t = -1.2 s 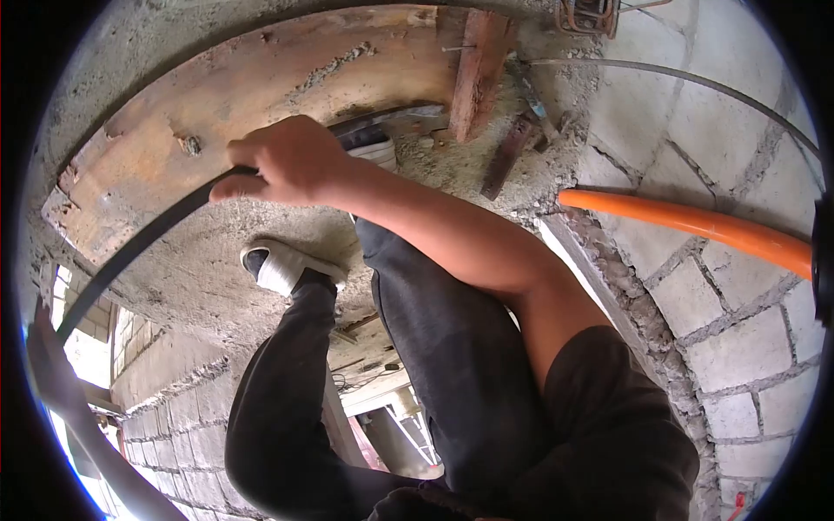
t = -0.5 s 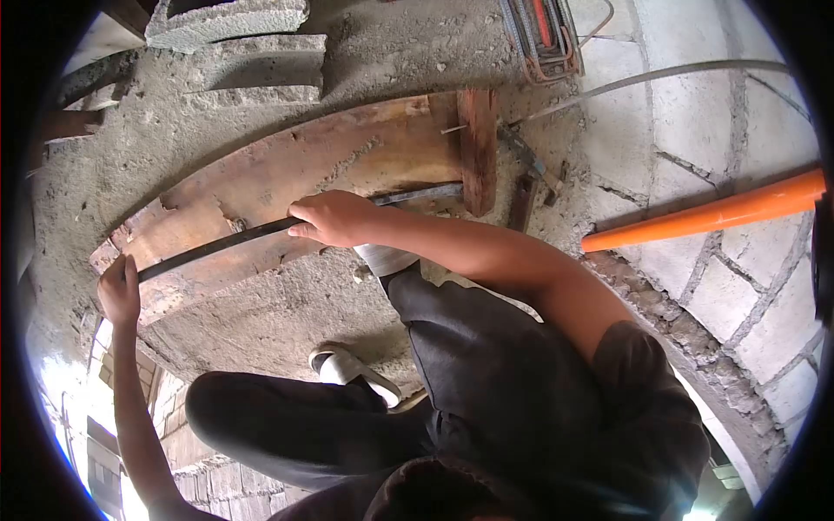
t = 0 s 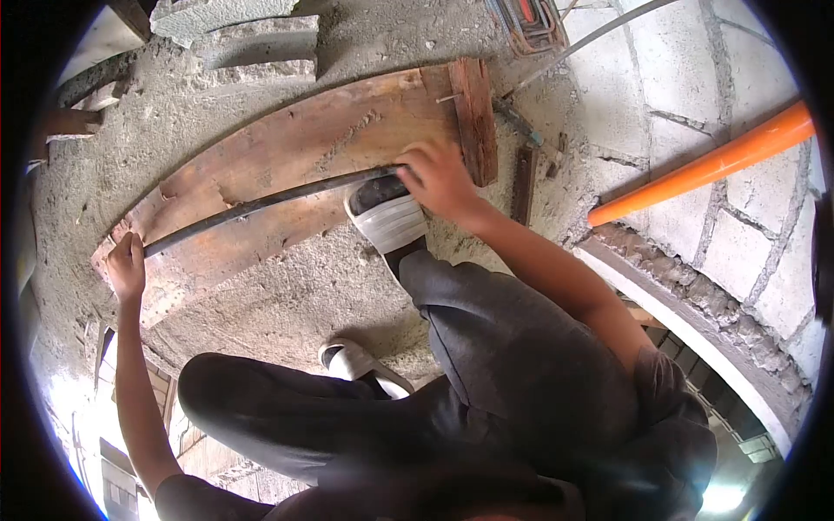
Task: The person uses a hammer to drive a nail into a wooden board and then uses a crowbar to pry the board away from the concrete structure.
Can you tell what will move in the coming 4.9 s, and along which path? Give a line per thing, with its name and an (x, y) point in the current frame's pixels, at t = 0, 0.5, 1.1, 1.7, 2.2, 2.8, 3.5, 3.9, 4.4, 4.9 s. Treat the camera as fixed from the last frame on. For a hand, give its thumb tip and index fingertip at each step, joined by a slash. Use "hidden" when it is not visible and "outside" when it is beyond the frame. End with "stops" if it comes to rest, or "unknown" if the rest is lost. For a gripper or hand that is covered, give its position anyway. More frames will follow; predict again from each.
long dark flat metal bar: (276, 198) (292, 203) (282, 202) (292, 263) (293, 212) (288, 192) (290, 186) (298, 188) (286, 214) (297, 212)
hammer with blue and black grip: (521, 125) (521, 125) (523, 114) (569, 214) (558, 218) (566, 206) (474, 214) (474, 217) (482, 228) (489, 234)
left hand: (134, 234)/(132, 247) (142, 263)/(140, 283) (105, 277)/(99, 303) (129, 450)/(113, 453) (138, 302)/(129, 320) (132, 251)/(124, 262) (134, 246)/(127, 256) (145, 249)/(136, 259) (117, 322)/(102, 342) (135, 304)/(126, 321)
right hand: (404, 173)/(404, 157) (489, 162)/(500, 147) (527, 134)/(543, 120) (574, 192)/(566, 188) (552, 205)/(560, 202) (559, 225)/(562, 233) (477, 249)/(483, 247) (478, 248)/(484, 250) (489, 267)/(496, 270) (485, 263)/(490, 264)

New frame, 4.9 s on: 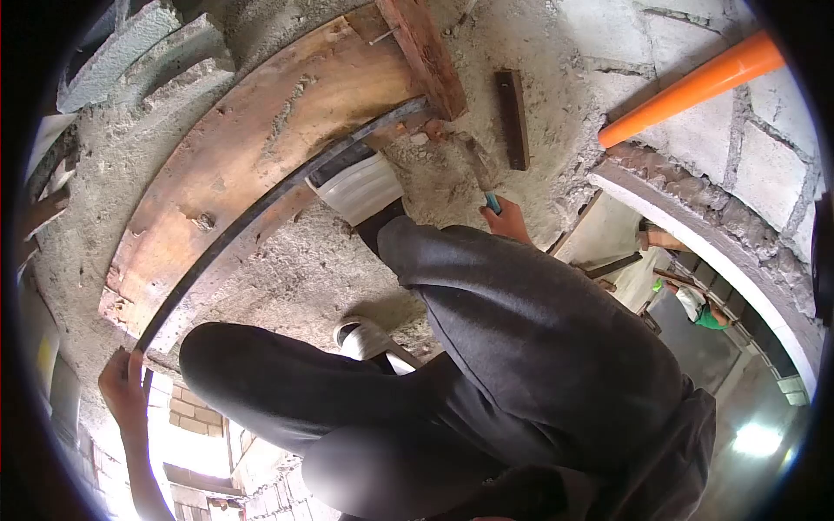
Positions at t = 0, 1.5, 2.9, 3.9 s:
hammer with blue and black grip: (481, 176) (461, 168) (451, 155) (456, 166)
left hand: (130, 349)/(129, 366) (118, 329)/(115, 341) (136, 309)/(131, 325) (139, 307)/(135, 323)
right hand: (484, 209)/(491, 209) (482, 202)/(491, 199) (465, 191)/(470, 180) (469, 201)/(476, 196)

